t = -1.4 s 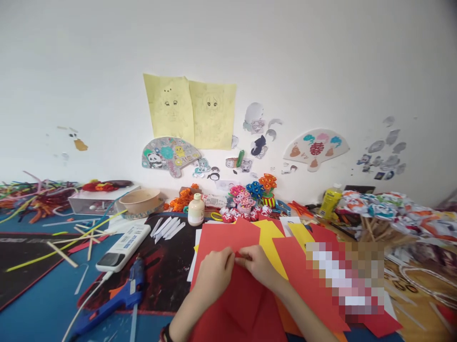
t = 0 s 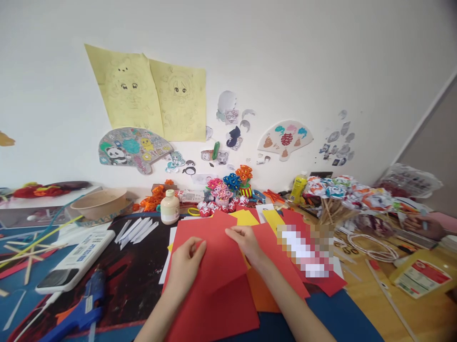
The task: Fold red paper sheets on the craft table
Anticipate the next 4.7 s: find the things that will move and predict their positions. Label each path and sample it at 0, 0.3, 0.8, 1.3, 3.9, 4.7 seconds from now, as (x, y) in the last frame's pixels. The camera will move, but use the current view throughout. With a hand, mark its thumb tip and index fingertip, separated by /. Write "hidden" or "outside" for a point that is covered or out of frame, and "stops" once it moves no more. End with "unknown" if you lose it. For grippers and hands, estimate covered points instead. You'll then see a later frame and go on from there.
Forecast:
small red paper sheet: (220, 261) (215, 276) (220, 288) (221, 293) (211, 256) (217, 279)
left hand: (207, 240)/(204, 247) (210, 241)/(199, 257) (211, 246)/(205, 263) (214, 248)/(207, 264) (191, 234)/(189, 250) (212, 249)/(205, 260)
right hand: (227, 230)/(233, 244) (220, 250)/(227, 258) (217, 251)/(219, 260) (215, 251)/(221, 259) (234, 227)/(231, 214) (211, 241)/(217, 251)

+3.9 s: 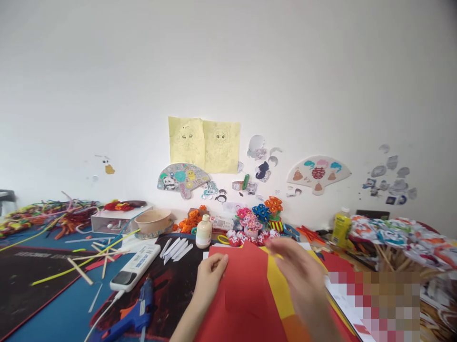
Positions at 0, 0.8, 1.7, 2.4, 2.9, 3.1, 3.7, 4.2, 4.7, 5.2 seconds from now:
small red paper sheet: (246, 283) (252, 310) (258, 298) (253, 280) (241, 303) (244, 318) (234, 302) (234, 284) (249, 321) (250, 322)
left hand: (229, 255)/(225, 272) (246, 275)/(240, 287) (241, 285)/(237, 294) (234, 258)/(235, 275) (231, 266)/(223, 281) (237, 274)/(231, 288) (225, 262)/(221, 277) (222, 257)/(221, 260) (239, 275)/(238, 286) (239, 282)/(235, 291)
right hand: (270, 252)/(267, 241) (246, 268)/(250, 281) (251, 264)/(256, 276) (261, 253)/(264, 265) (252, 278)/(257, 290) (248, 281)/(258, 295) (252, 281)/(259, 293) (249, 268)/(253, 281) (243, 276)/(253, 292) (242, 274)/(247, 287)

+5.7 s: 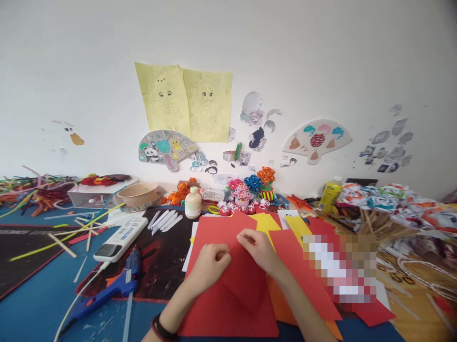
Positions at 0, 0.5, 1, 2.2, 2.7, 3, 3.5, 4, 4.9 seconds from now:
small red paper sheet: (245, 276) (249, 258) (246, 251) (235, 288) (220, 266) (221, 265) (221, 263) (221, 256) (225, 262)
left hand: (225, 257)/(221, 263) (223, 260)/(224, 270) (226, 240)/(224, 256) (230, 246)/(224, 260) (212, 232)/(207, 245) (211, 231)/(208, 244) (208, 229)/(208, 241) (210, 229)/(212, 236) (219, 235)/(218, 246)
right hand: (238, 236)/(241, 246) (250, 227)/(253, 237) (254, 223)/(253, 228) (234, 248)/(240, 260) (240, 249)/(248, 257) (244, 251)/(248, 263) (247, 251)/(249, 262) (238, 242)/(231, 250) (244, 234)/(235, 250)

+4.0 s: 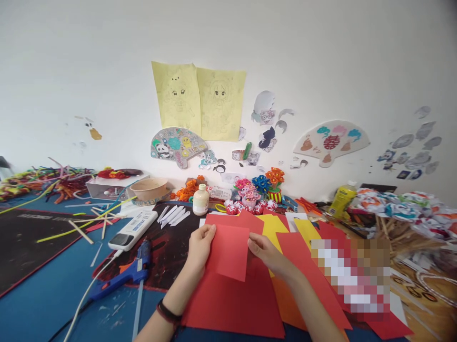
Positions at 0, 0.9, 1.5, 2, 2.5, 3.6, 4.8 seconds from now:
left hand: (219, 225)/(221, 233) (228, 232)/(227, 243) (232, 234)/(230, 243) (231, 233)/(230, 242) (231, 235)/(231, 241) (230, 233)/(229, 241) (222, 229)/(218, 240)
right hand: (247, 240)/(240, 248) (253, 233)/(243, 248) (254, 235)/(242, 248) (253, 238)/(248, 255) (252, 237)/(249, 255) (252, 236)/(248, 254) (254, 245)/(248, 238)

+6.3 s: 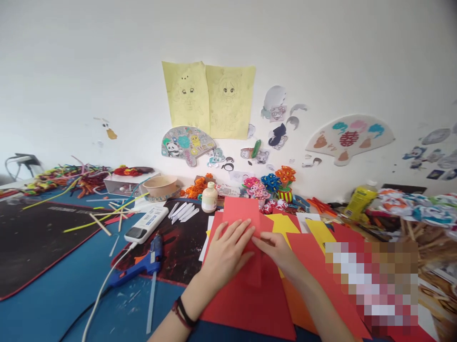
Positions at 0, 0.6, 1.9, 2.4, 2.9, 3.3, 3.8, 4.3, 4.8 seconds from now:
small red paper sheet: (243, 237) (246, 248) (262, 284) (257, 275) (262, 292) (275, 273) (255, 253) (250, 278) (250, 291)
left hand: (251, 251)/(256, 229) (247, 245)/(246, 237) (251, 250)/(243, 261) (247, 242)/(237, 255) (251, 252)/(242, 263) (245, 258)/(239, 267) (242, 234)/(232, 248) (247, 245)/(233, 252) (249, 249)/(238, 260)
right hand: (253, 238)/(260, 250) (254, 242)/(256, 241) (257, 235)/(269, 253) (257, 254)/(274, 263) (252, 247)/(270, 258) (270, 234)/(286, 248) (265, 229)/(265, 242) (255, 241)/(258, 254) (254, 254)/(259, 262)

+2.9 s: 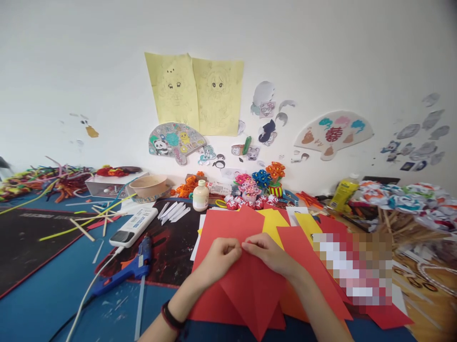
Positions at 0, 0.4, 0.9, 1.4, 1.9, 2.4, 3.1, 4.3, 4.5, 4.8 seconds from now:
small red paper sheet: (253, 287) (265, 268) (245, 249) (241, 274) (241, 287) (230, 254) (218, 252) (244, 253) (242, 246) (247, 261)
left hand: (242, 249)/(233, 259) (236, 254)/(230, 264) (233, 231)/(223, 246) (237, 242)/(224, 250) (240, 246)/(229, 257) (217, 223)/(211, 235) (212, 221)/(208, 233) (230, 233)/(233, 229) (226, 227)/(221, 239) (228, 232)/(225, 210)
right hand: (243, 243)/(260, 253) (261, 229)/(275, 242) (256, 224)/(256, 238) (245, 237)/(248, 249) (245, 250)/(250, 258) (251, 236)/(251, 244) (254, 250)/(256, 258) (245, 242)/(240, 237) (249, 238)/(244, 239) (248, 249)/(257, 256)

